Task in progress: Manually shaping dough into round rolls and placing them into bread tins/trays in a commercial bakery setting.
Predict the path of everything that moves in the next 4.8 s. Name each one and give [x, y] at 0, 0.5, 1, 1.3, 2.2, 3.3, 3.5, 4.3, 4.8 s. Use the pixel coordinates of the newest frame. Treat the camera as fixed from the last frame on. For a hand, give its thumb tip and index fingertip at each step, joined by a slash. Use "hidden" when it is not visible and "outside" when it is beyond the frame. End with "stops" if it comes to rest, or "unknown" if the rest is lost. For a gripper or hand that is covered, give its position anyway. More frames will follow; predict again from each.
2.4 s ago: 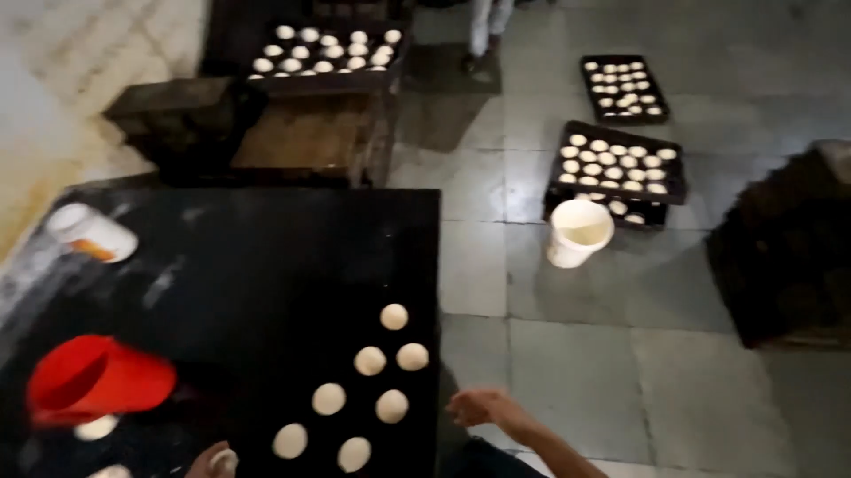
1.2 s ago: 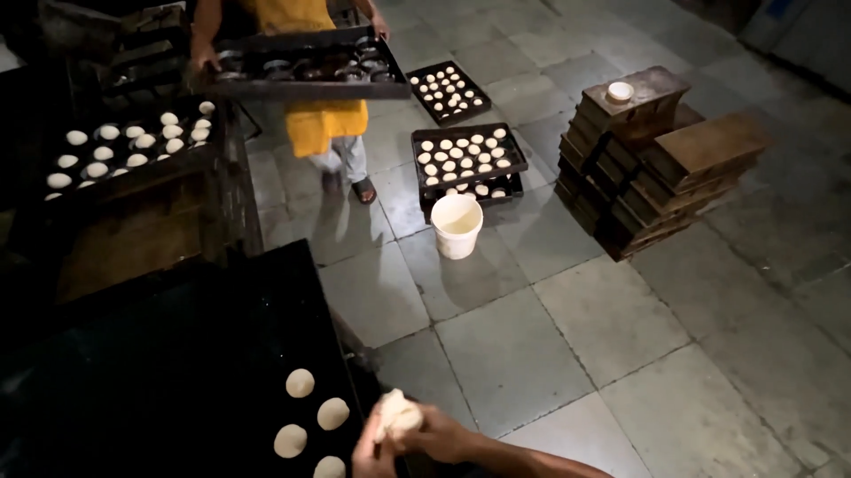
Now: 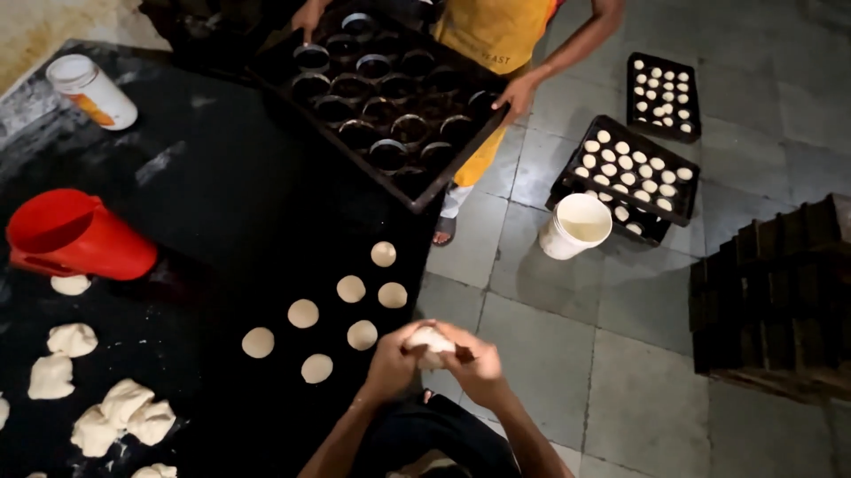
dough piece: [429, 344] [445, 327] [428, 316] [437, 306] [463, 294] [450, 320] [462, 320] [292, 276] [292, 276]
dough piece: [152, 422] [152, 422] [152, 422] [152, 422] [152, 422] [152, 422] [152, 422] [152, 422] [265, 387]
left hand: [428, 347]/[434, 323] [454, 345]/[467, 334] [397, 268]/[437, 248] [403, 260]/[448, 241] [417, 257]/[457, 225] [408, 254]/[442, 222] [409, 265]/[444, 234] [245, 387]/[210, 394] [287, 389]/[276, 358]
right hand: [442, 353]/[438, 327] [439, 340]/[446, 320] [432, 323]/[441, 301] [444, 307]/[461, 289] [451, 315]/[475, 278] [435, 332]/[459, 300] [439, 321]/[457, 293] [294, 308]/[285, 271] [326, 363]/[314, 348]

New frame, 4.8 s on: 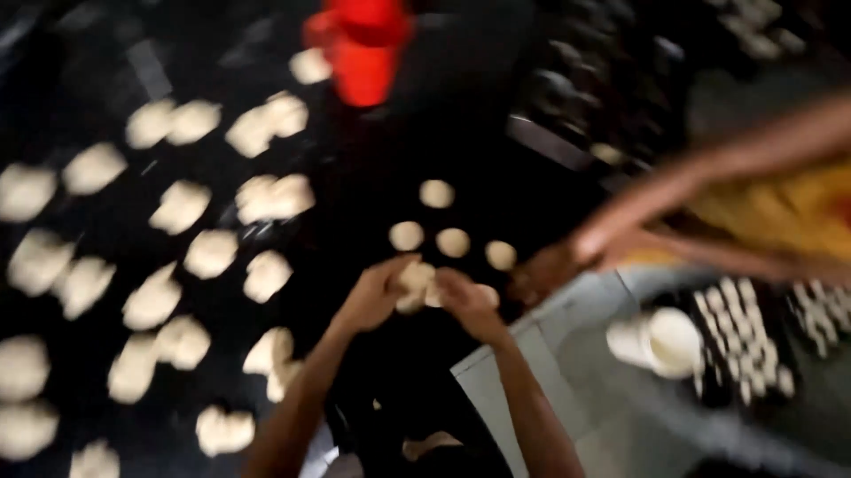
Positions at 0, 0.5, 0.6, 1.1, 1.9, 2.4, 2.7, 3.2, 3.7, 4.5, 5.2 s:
dough piece: [415, 284] [522, 383] [519, 413] [497, 462] outside outside outside [459, 416] [496, 337] [386, 202] [396, 182]
left hand: [406, 292]/[415, 261] [501, 381]/[510, 343] [493, 393]/[514, 379] [478, 470]/[505, 442] [517, 384]/[572, 413] [542, 444]/[594, 457] [499, 427]/[538, 426] [430, 362]/[472, 361] [475, 325]/[493, 315] [342, 282]/[358, 265] [300, 198]/[299, 194]
right hand: [442, 295]/[437, 275] [503, 381]/[521, 356] [514, 406]/[531, 380] [487, 448]/[493, 435] outside outside outside [445, 413]/[462, 402] [495, 332]/[512, 321] [359, 213]/[379, 182] [463, 310]/[467, 298]

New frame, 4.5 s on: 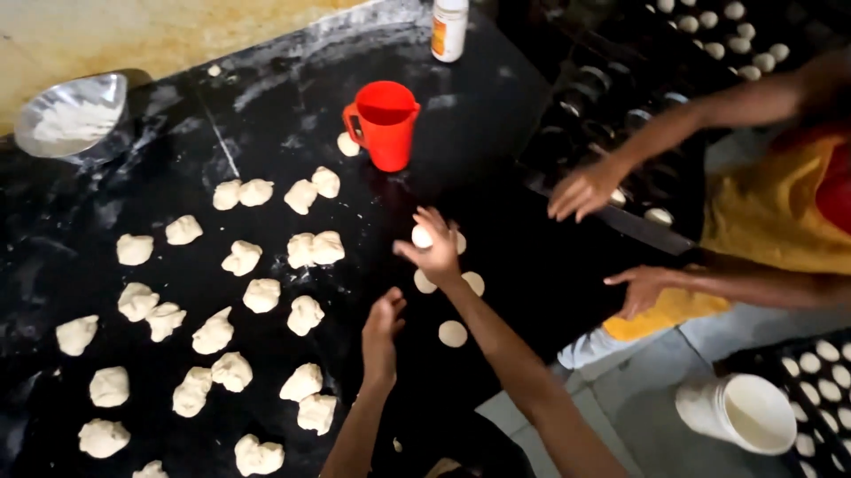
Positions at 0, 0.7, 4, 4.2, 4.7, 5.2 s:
dough piece: [327, 247] [349, 240] [512, 328] [524, 319] [458, 314] [361, 344]
left hand: [381, 305]/[396, 292] [351, 239]/[350, 235] [489, 319]/[502, 317] [499, 328]/[513, 306] [408, 283]/[443, 264] [286, 332]/[347, 291]
right hand: [398, 245]/[416, 217] [497, 341]/[502, 330] [522, 353]/[527, 318] [513, 325]/[519, 293] [432, 327]/[434, 305] [346, 355]/[353, 331]

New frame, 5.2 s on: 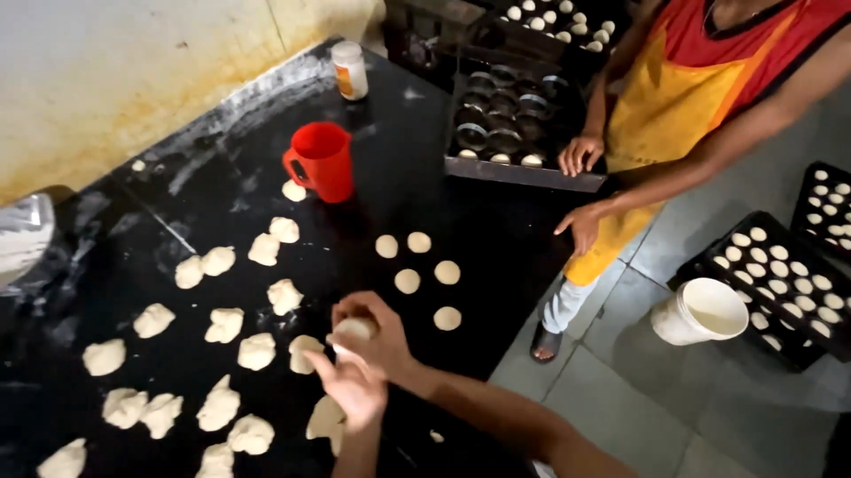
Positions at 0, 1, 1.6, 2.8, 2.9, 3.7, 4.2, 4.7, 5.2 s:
dough piece: [352, 335] [375, 345] [395, 328] [339, 279] stops
dough piece: [283, 296] [283, 296] [283, 296] [382, 404] [364, 415] [345, 411] [342, 401] [343, 372] [331, 391]
left hand: [281, 357]/[326, 301] [331, 344]/[363, 312] [341, 329]/[360, 293] [349, 413]/[339, 389] [353, 421]/[358, 404] [326, 442]/[325, 414] [322, 440]/[305, 415] [333, 395]/[333, 387] [255, 427]/[295, 368]
right hand: [342, 351]/[342, 328] [353, 367]/[358, 336] [376, 327]/[376, 313] [367, 405]/[340, 394] [354, 419]/[319, 399] [355, 430]/[339, 406] [344, 408]/[334, 402] [347, 380]/[336, 370] [296, 416]/[292, 385]

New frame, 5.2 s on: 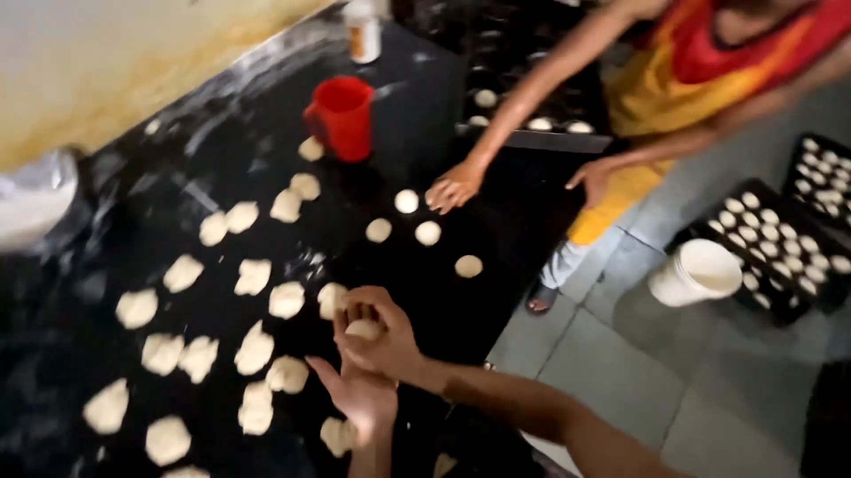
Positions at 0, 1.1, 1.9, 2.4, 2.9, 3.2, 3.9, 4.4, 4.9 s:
dough piece: [364, 331] [397, 323] [384, 256] stops
dough piece: [331, 300] [331, 300] [325, 310] [399, 342] [401, 357] [396, 353] [376, 366] [369, 335] [406, 307]
left hand: [299, 358]/[331, 309] [329, 324]/[355, 277] [327, 320]/[323, 309] [401, 349]/[392, 308] [393, 361]/[392, 330] [394, 361]/[386, 334] [338, 330]/[358, 310] [303, 315]/[338, 264] [355, 282]/[391, 242]
right hand: [344, 344]/[339, 317] [375, 348]/[375, 310] [407, 322]/[410, 286] [404, 338]/[395, 321] [406, 363]/[398, 340] [393, 363]/[387, 341] [363, 381]/[357, 364] [366, 331]/[369, 304] [392, 300]/[397, 275]

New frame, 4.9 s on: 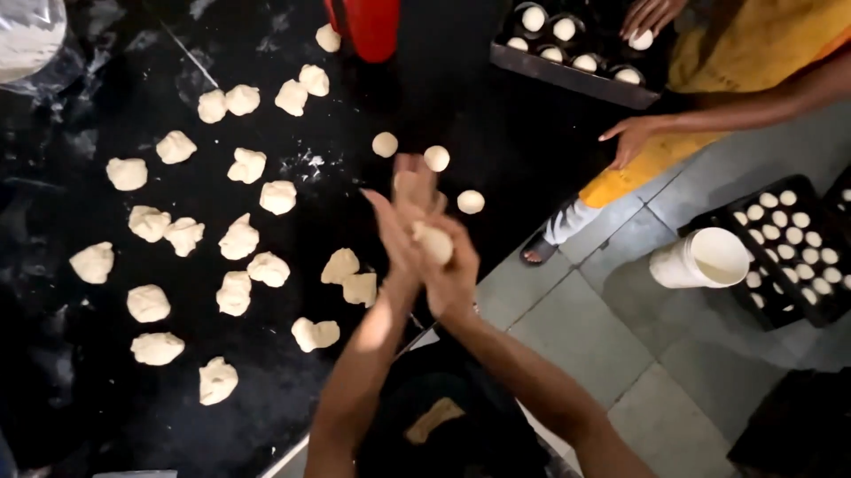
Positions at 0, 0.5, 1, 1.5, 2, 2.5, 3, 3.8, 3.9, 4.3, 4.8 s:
dough piece: [432, 244] [440, 238] [420, 231] [451, 201] stops
dough piece: [339, 266] [339, 266] [339, 266] [339, 266] [297, 238] [382, 281] [405, 282] [427, 285] [445, 257] [436, 257] [459, 228]
left hand: [386, 209]/[429, 173] [377, 201]/[419, 167] [365, 218]/[398, 186] [217, 299]/[242, 266] [302, 321]/[337, 305] [385, 283]/[394, 266] [400, 284]/[409, 262] [381, 224]/[418, 194] [388, 233]/[432, 208] [369, 237]/[409, 200] [399, 220]/[433, 188]
right hand: [422, 235]/[432, 208] [419, 233]/[427, 211] [395, 238]/[405, 211] [433, 218]/[448, 188] [304, 263]/[303, 246] [386, 291]/[379, 286] [436, 278]/[422, 257] [419, 273]/[416, 257] [427, 254]/[432, 237] [413, 259]/[421, 238] [439, 234]/[447, 212]

